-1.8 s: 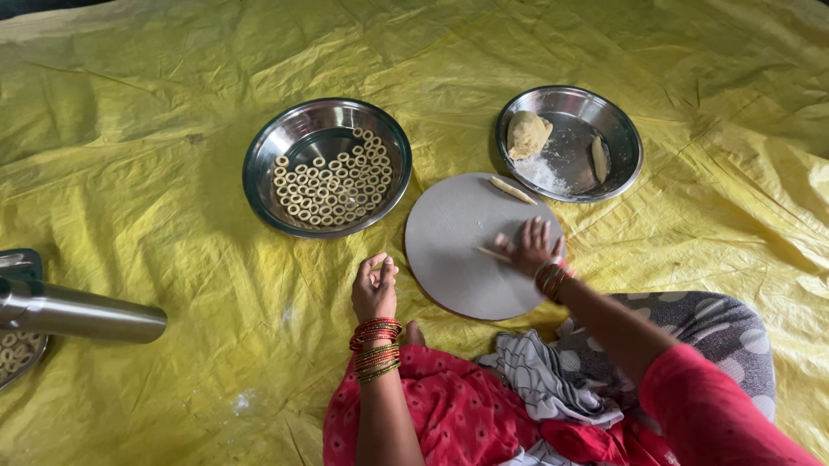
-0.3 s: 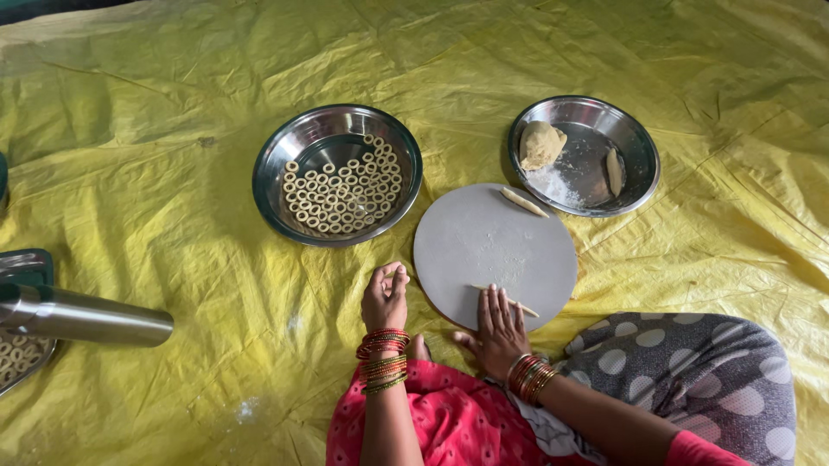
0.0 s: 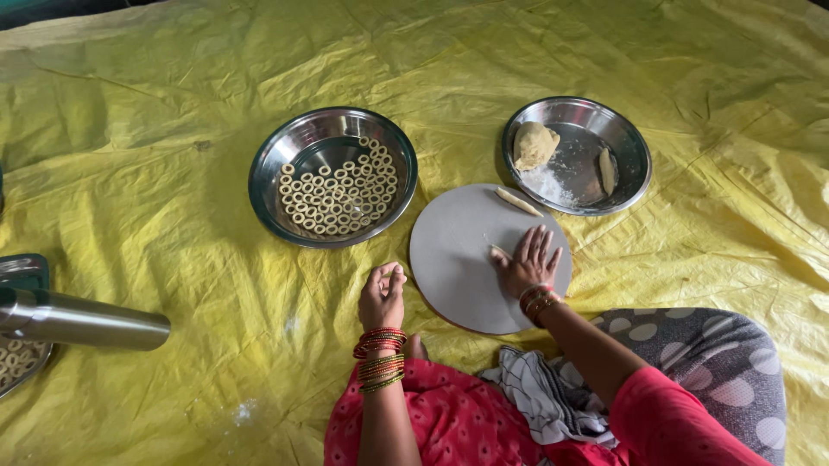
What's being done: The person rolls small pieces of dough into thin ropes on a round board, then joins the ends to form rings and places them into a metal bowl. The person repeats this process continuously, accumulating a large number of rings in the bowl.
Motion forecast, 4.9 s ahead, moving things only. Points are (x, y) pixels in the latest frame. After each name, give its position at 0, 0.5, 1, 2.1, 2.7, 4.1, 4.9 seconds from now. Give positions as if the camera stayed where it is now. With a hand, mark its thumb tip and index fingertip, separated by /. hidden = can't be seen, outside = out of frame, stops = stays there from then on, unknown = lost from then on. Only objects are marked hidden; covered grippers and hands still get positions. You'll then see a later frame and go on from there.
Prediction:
thin dough rope: (516, 260) (522, 260) (519, 261) (520, 264) (514, 257) (501, 292) (490, 299)
left hand: (399, 267)/(396, 266) (399, 268)/(396, 267) (400, 266)/(397, 266) (402, 270)/(399, 269) (407, 269)/(400, 269) (409, 270)/(402, 271) (463, 286)/(464, 273)
right hand: (490, 251)/(532, 223) (503, 251)/(544, 228) (503, 254)/(537, 227) (507, 272)/(550, 249) (494, 265)/(536, 241) (442, 307)/(469, 268) (487, 310)/(488, 295)

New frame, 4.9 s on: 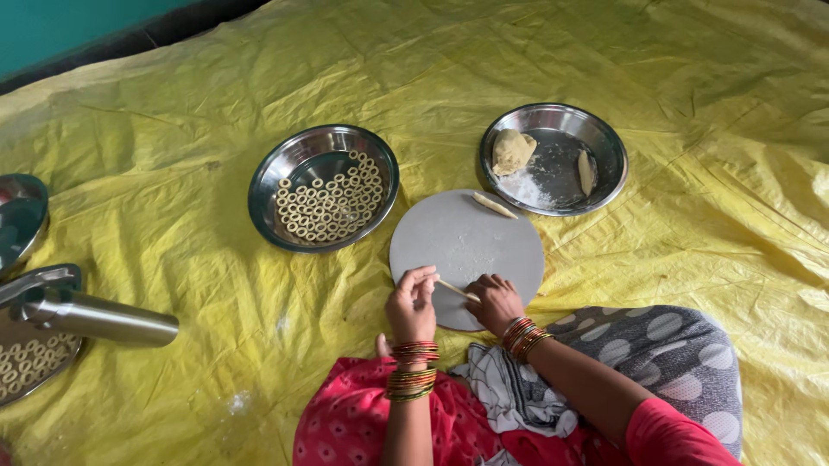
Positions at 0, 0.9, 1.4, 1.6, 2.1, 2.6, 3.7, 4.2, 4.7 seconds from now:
thin dough rope: (464, 294) (479, 274) (483, 271) (470, 279) (464, 290) (471, 291) (469, 298) (494, 274) (485, 278)
left hand: (431, 280)/(431, 268) (465, 292)/(456, 274) (465, 294)/(458, 280) (456, 285)/(450, 274) (454, 283)/(453, 276) (455, 287)/(461, 268) (447, 299)/(463, 273) (446, 280)/(431, 261) (448, 283)/(440, 266)
right hand: (467, 305)/(469, 291) (486, 273)/(475, 272) (486, 274)/(479, 271) (479, 287)/(472, 282) (468, 292)/(462, 293) (471, 287)/(464, 293) (471, 295)/(463, 301) (486, 273)/(484, 269) (471, 277)/(465, 268)

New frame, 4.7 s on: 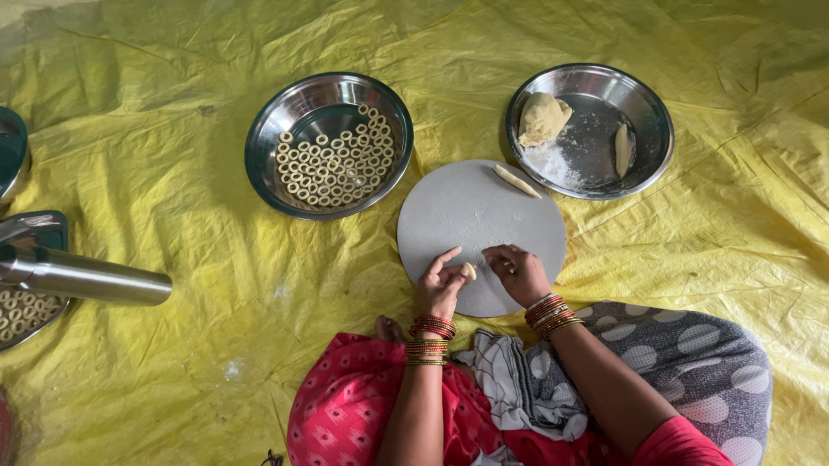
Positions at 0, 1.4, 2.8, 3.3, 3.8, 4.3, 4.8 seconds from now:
thin dough rope: (509, 267) hidden (487, 245) (509, 261) (531, 240) (540, 238) (515, 280)
small dough ring: (469, 271) (454, 233) (349, 118) stops
left hand: (467, 268)/(459, 248) (415, 252)/(403, 242) (413, 237)/(400, 232) (404, 254)/(387, 245) (409, 254)/(389, 247) (447, 259)/(443, 250) (501, 289)/(508, 279)
right hand: (492, 261)/(485, 251) (464, 235)/(453, 230) (444, 172)/(440, 165) (479, 242)/(524, 215) (530, 181)/(573, 167) (549, 238)/(550, 228) (533, 276)/(526, 271)

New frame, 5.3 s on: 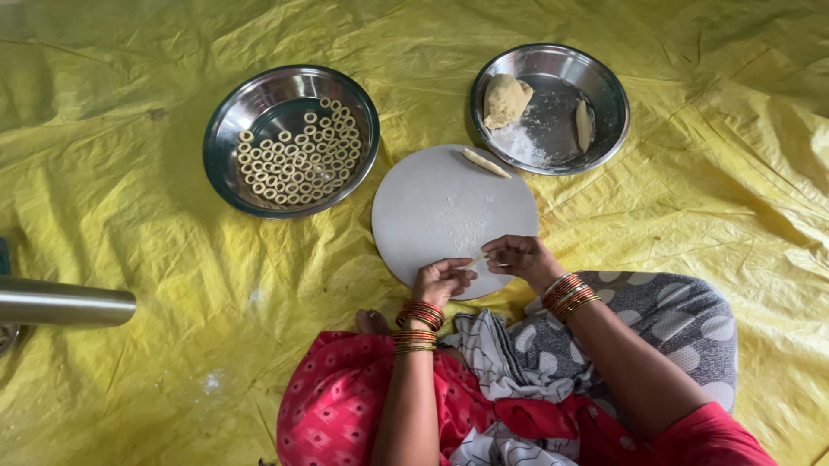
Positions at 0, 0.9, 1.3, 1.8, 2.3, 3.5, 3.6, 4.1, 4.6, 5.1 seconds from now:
left hand: (466, 275)/(469, 263) (463, 261)/(466, 254) (457, 250)/(461, 248) (469, 256)/(467, 239) (466, 263)/(477, 240) (462, 257)/(445, 235) (467, 259)/(445, 236) (461, 257)/(448, 236) (459, 258)/(454, 238) (457, 254)/(456, 242)
right hand: (494, 256)/(486, 250) (491, 255)/(486, 245) (486, 259)/(476, 252) (483, 258)/(477, 252) (484, 259)/(479, 251) (485, 252)/(480, 240) (485, 252)/(479, 241) (483, 249)/(483, 242) (479, 246)/(462, 251) (482, 248)/(471, 258)

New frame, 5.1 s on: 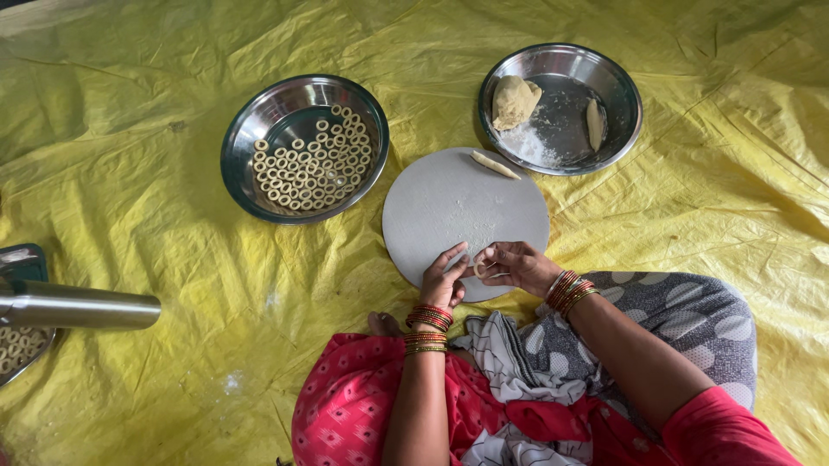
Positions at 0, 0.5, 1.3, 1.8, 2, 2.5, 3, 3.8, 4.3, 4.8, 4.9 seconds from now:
steel bowl of dough rings: (304, 149) (304, 149) (309, 149) (312, 180) (367, 235) (486, 264) (479, 261) (475, 260) (472, 258) (479, 255) (479, 255)
thin dough rope: (479, 268) (480, 269) (480, 264) (492, 246) (543, 215) (532, 226) (518, 232) hidden hidden hidden hidden
left hand: (466, 257)/(466, 245) (469, 264)/(467, 254) (326, 204)/(333, 213) (316, 242)/(311, 241) (378, 319)/(366, 316) (444, 350)/(438, 341) stops
right hand: (492, 251)/(482, 260) (494, 259)/(483, 258) (491, 262)/(481, 254) (508, 248)/(498, 239) (559, 220)/(553, 208) (543, 229)/(532, 220) (517, 235)/(518, 220) (531, 229)/(531, 224) (537, 221)/(520, 206) (523, 232)/(507, 222) (524, 229)/(506, 215)

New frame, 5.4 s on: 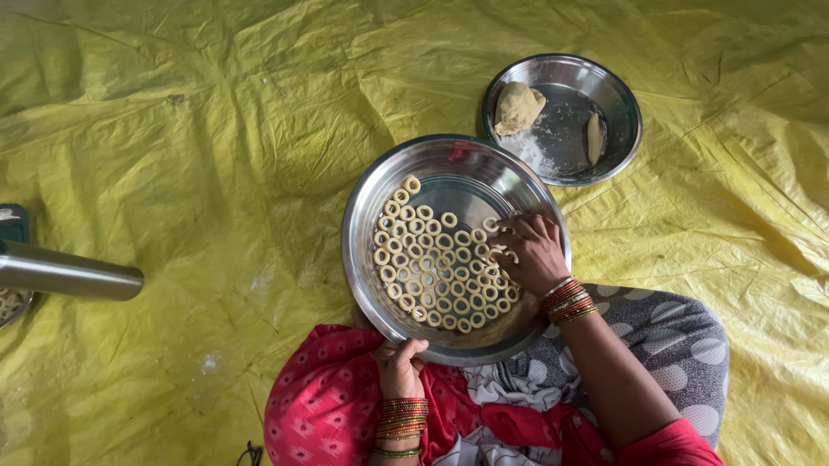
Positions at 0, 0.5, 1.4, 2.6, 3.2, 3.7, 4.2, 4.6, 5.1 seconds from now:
right hand: (494, 256)/(492, 241) (504, 235)/(504, 226) (504, 255)/(491, 248) (505, 251)/(484, 234) (493, 245)/(489, 227) (494, 244)/(495, 233) (498, 240)/(497, 228) (508, 222)/(507, 217) (518, 208)/(515, 200)

